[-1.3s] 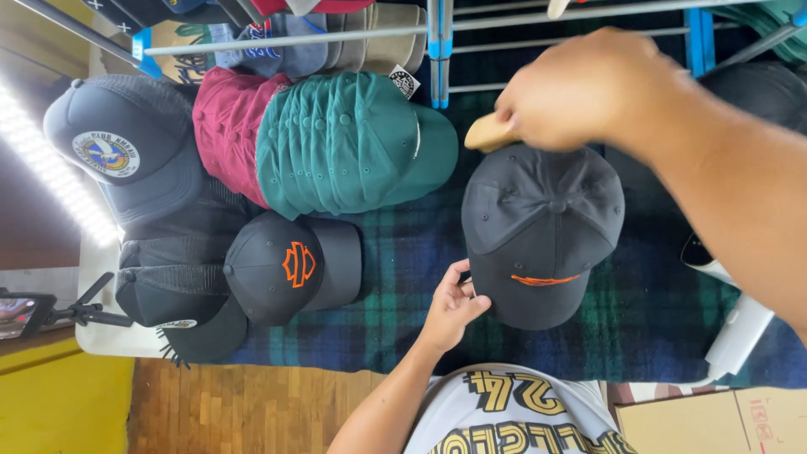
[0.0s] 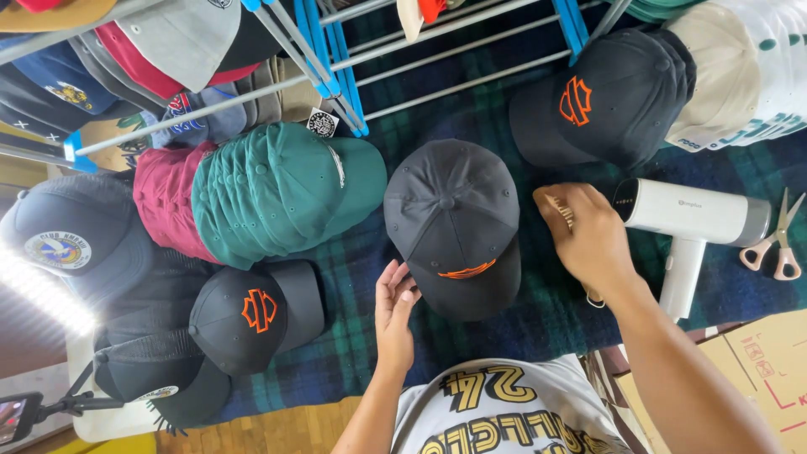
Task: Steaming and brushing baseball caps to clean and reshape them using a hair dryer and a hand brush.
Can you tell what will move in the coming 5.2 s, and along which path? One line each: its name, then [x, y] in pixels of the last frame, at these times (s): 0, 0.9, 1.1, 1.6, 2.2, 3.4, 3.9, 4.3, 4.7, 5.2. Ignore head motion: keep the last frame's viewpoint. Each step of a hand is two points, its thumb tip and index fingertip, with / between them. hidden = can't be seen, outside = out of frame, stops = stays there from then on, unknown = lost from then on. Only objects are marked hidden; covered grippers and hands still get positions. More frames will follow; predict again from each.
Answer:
black cap with orange logo: [453, 227] [454, 226] [453, 230] [454, 229] [452, 221] [479, 190] [501, 220] [509, 208] [517, 167] [495, 162]
left hand: [408, 295]/[396, 264] [422, 282]/[421, 271] [420, 287]/[420, 277] [344, 217]/[382, 176] [312, 223]/[341, 171] [430, 204]/[456, 170] [444, 209]/[470, 232] [457, 144]/[468, 139] [447, 232]/[402, 185] [431, 234]/[393, 196]
right hand: [548, 207]/[552, 194] [528, 225]/[514, 215] [521, 230]/[519, 216] [541, 166]/[490, 145] [604, 185]/[526, 129] [553, 232]/[552, 192] [592, 245]/[571, 200] [619, 255]/[553, 181] [596, 246]/[565, 183] [540, 252]/[538, 204]

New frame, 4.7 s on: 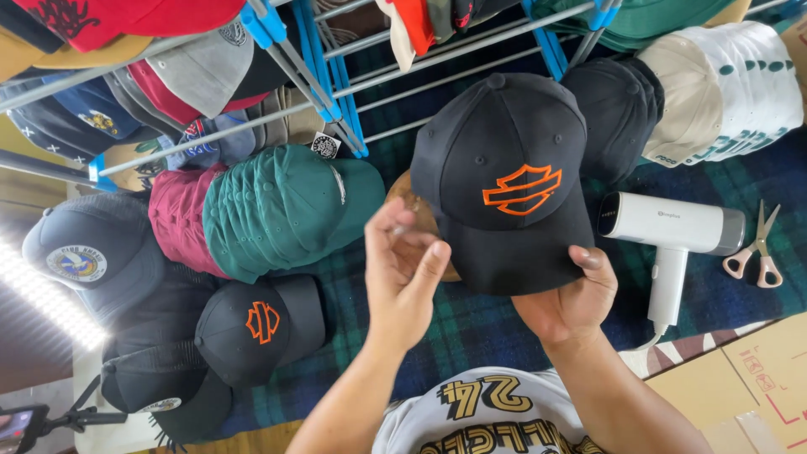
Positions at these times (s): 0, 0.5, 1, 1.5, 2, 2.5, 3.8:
black cap with orange logo: [504, 183] [484, 179] [454, 185] [465, 184] [453, 182] [424, 203] [271, 322]
left hand: [441, 242]/[400, 201] [427, 246]/[393, 211] [416, 259]/[376, 212] [417, 252]/[391, 212] [407, 254]/[386, 218] [390, 276]/[360, 235] [318, 355]/[305, 357]
right hand: [579, 254]/[549, 197] [526, 259]/[523, 215] [520, 255]/[507, 219] [514, 269]/[519, 218] [511, 252]/[505, 221] [483, 268]/[476, 232] [313, 296]/[306, 283]

